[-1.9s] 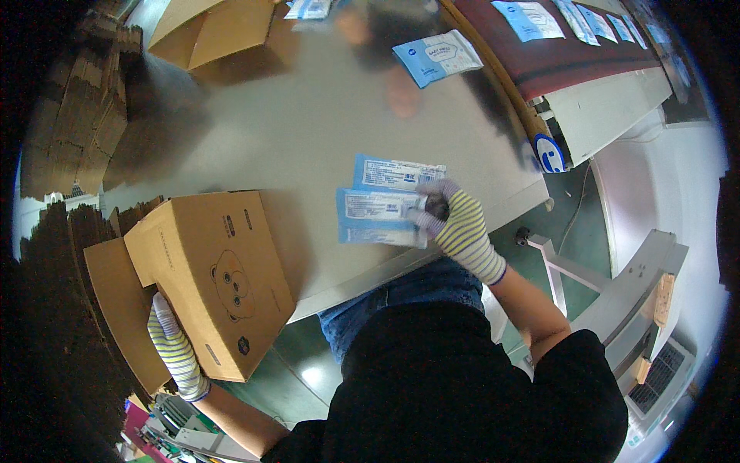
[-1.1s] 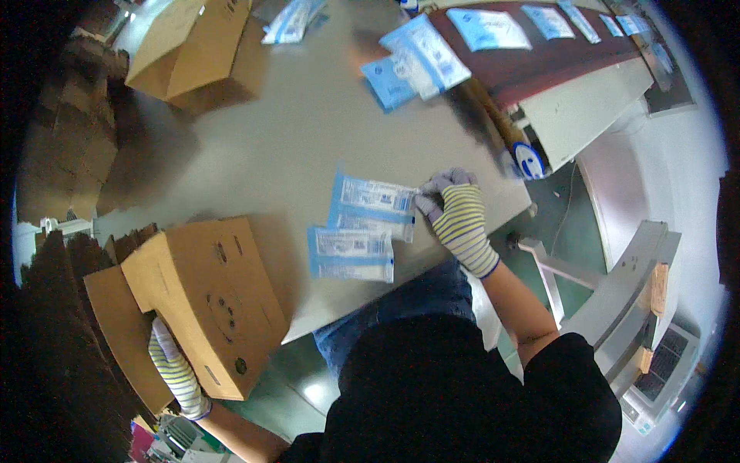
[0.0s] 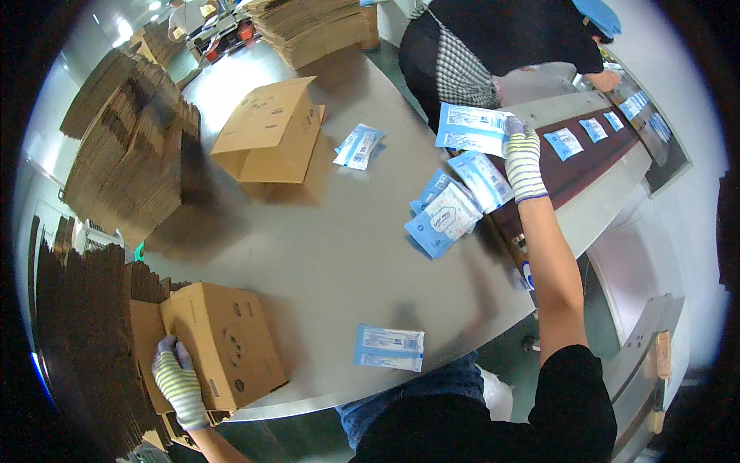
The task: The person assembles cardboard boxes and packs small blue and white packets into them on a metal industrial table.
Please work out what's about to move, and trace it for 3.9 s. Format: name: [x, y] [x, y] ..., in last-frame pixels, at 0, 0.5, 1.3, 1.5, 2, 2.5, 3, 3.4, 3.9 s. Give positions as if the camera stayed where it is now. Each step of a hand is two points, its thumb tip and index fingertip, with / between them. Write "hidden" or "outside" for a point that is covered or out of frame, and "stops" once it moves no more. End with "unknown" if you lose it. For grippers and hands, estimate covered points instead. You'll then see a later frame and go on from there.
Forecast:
open cardboard box with bear print: [212, 345] [190, 338] stops
blue and white wipes packet: [474, 130] [460, 135] [400, 150] stops
bunch of blue and white packets: [457, 206] [457, 206] [423, 243] [422, 259] [381, 296] [318, 310] [310, 331] stops
left hand: [177, 347]/[173, 343] [385, 330]/[377, 305] [434, 322]/[439, 284] [416, 323]/[418, 287] [366, 305]/[353, 274] [333, 337]/[339, 301] [292, 357]/[322, 310] [292, 359]/[316, 311] [286, 355]/[309, 314]
right hand: [512, 117]/[508, 119] [494, 120]/[490, 124] [416, 218]/[433, 210] [422, 244]/[435, 228] [387, 295]/[394, 264] [345, 341]/[343, 298] [348, 345]/[361, 287] [338, 376]/[343, 300] [334, 361]/[338, 308]

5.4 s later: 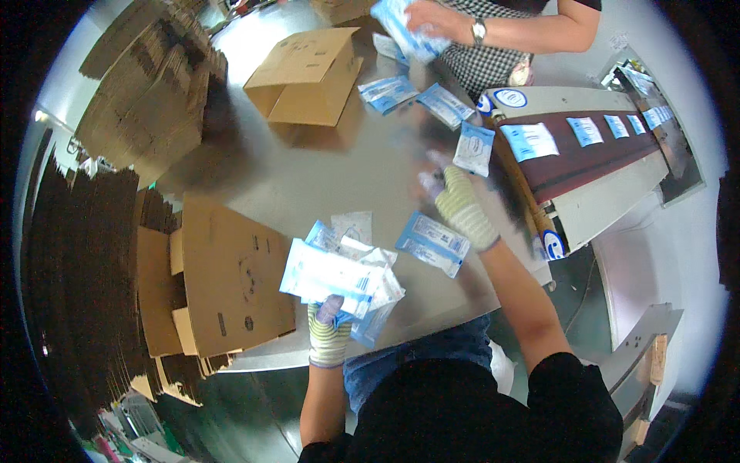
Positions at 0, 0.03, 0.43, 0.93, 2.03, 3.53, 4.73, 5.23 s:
bunch of blue and white packets: [338, 275] [338, 275] [331, 279] [334, 269] [332, 289] [306, 291] [355, 325] [336, 295]
thick stack of blue and white packets: hidden hidden hidden [467, 173] [467, 173] [467, 173] [413, 166] [382, 150]
left hand: [337, 302]/[335, 272] [338, 301]/[335, 272] [333, 301]/[329, 276] [343, 292]/[342, 259] [315, 305]/[318, 272] [286, 304]/[289, 279] [348, 318]/[350, 314] [331, 293]/[315, 283]
right hand: [423, 183]/[431, 159] [430, 167]/[440, 144] [441, 123]/[447, 123] [369, 281]/[368, 240] [373, 298]/[381, 278] [421, 260]/[421, 241] [436, 185]/[415, 130] [403, 155]/[389, 155]

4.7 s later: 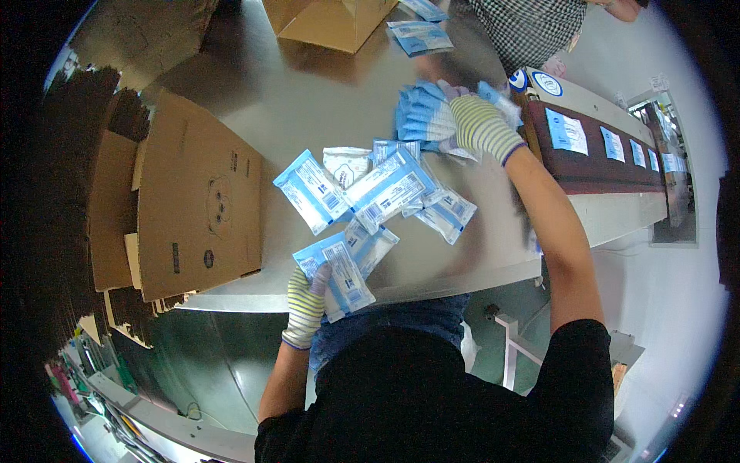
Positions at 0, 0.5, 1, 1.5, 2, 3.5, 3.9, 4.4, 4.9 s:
bunch of blue and white packets: [333, 275] [317, 237] hidden hidden hidden hidden hidden hidden hidden
thick stack of blue and white packets: [434, 116] [409, 89] [344, 143] [333, 168] [331, 175] [331, 185] [338, 192] [349, 190] [351, 191]
left hand: [327, 266]/[329, 262] [313, 233]/[295, 219] [329, 168]/[338, 134] [313, 218]/[324, 161] [296, 250]/[312, 183] [280, 245]/[301, 197] [303, 251]/[312, 197] [297, 242]/[315, 194] [299, 243]/[314, 195]
right hand: [451, 143]/[445, 80] [431, 100]/[412, 97] [386, 137]/[364, 135] [391, 139]/[349, 148] [408, 142]/[373, 147] [397, 141]/[358, 143] [400, 170]/[357, 149] [389, 182]/[370, 149] [396, 178]/[374, 154]

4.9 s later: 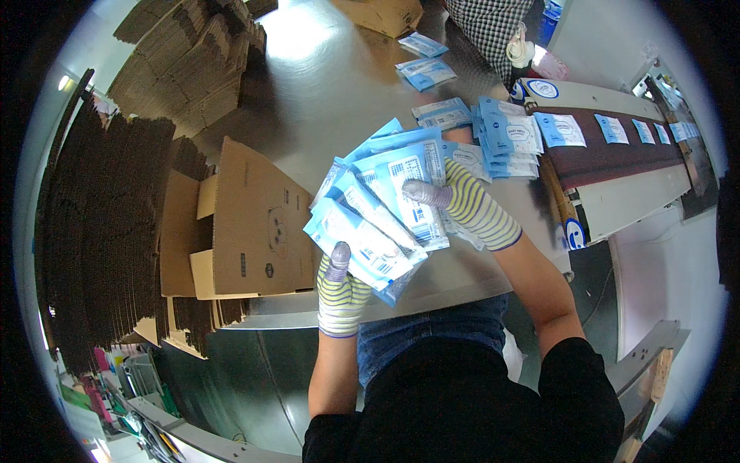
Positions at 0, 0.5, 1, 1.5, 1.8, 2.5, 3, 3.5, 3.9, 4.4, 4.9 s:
open cardboard box with bear print: [239, 226] [239, 226] [239, 226] [236, 238] [242, 220] [279, 237] [284, 260] [270, 220] [266, 225] [270, 233] [295, 232]
thick stack of blue and white packets: [379, 206] [394, 242] [421, 233] [396, 158] [395, 149] [409, 139] stops
left hand: [342, 247]/[352, 216] [415, 261]/[382, 225] [267, 313]/[232, 292] [258, 270]/[221, 253] [285, 261]/[231, 209] [308, 322]/[313, 278] [250, 373]/[237, 352] [246, 311]/[234, 285] [257, 307]/[251, 298] [283, 307]/[285, 267] [313, 316]/[315, 272]
right hand: [408, 188]/[392, 175] [407, 277]/[395, 206] [418, 236]/[406, 212] [378, 256]/[367, 227] [366, 251]/[348, 229] [323, 304]/[311, 262] [343, 287]/[329, 265] [337, 200]/[332, 206] [307, 172]/[303, 172] [283, 198]/[263, 177] [532, 115]/[518, 102]

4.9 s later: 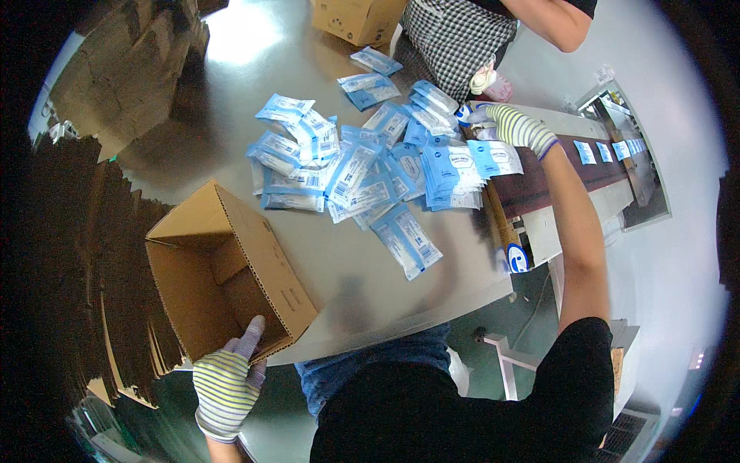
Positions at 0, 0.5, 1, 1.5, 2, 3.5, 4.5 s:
open cardboard box with bear print: [229, 275] [231, 274] [215, 278] [221, 257] [230, 292] [228, 292] [254, 294]
small stack of blue and white packets: [451, 176] [422, 199] [348, 246] [220, 324] [265, 311] stops
small stack of blue and white packets: hidden hidden hidden hidden [448, 174] [354, 278] [246, 316]
left hand: [261, 366]/[256, 322] [260, 360]/[256, 324] [264, 359]/[258, 334] [296, 367]/[291, 357] [295, 376]/[285, 362] [297, 374]/[290, 363] [337, 364]/[328, 354]
right hand: [481, 141]/[468, 126] [431, 229]/[420, 182] [362, 264]/[353, 218] [245, 315]/[232, 290] [448, 153]/[441, 132] [376, 300]/[371, 257] [247, 308]/[238, 288]

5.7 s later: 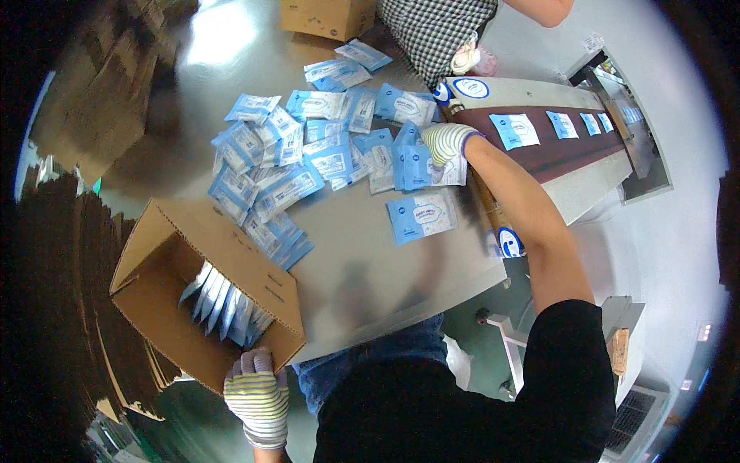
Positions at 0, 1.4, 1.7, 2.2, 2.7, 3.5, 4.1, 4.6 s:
open cardboard box with bear print: [206, 292] [234, 253] [248, 262] [218, 257] [230, 306] [169, 22] stops
small stack of blue and white packets: [249, 321] [249, 321] [249, 321] [221, 324] [238, 357] hidden hidden hidden
small stack of blue and white packets: [214, 295] [214, 295] [214, 295] [189, 307] [206, 333] hidden hidden hidden
small stack of blue and white packets: [425, 162] [365, 276] [151, 315] [149, 300] [179, 307] hidden hidden hidden
left hand: [280, 372]/[264, 354] [285, 361]/[273, 348] [286, 358]/[277, 351] [249, 370]/[241, 362] [258, 402]/[246, 400] unknown
right hand: [436, 168]/[435, 152] [404, 295]/[379, 245] [202, 289]/[162, 262] [178, 312]/[141, 278] [282, 424]/[253, 381] [221, 254]/[196, 221] [277, 232]/[260, 209] [290, 237]/[276, 204]

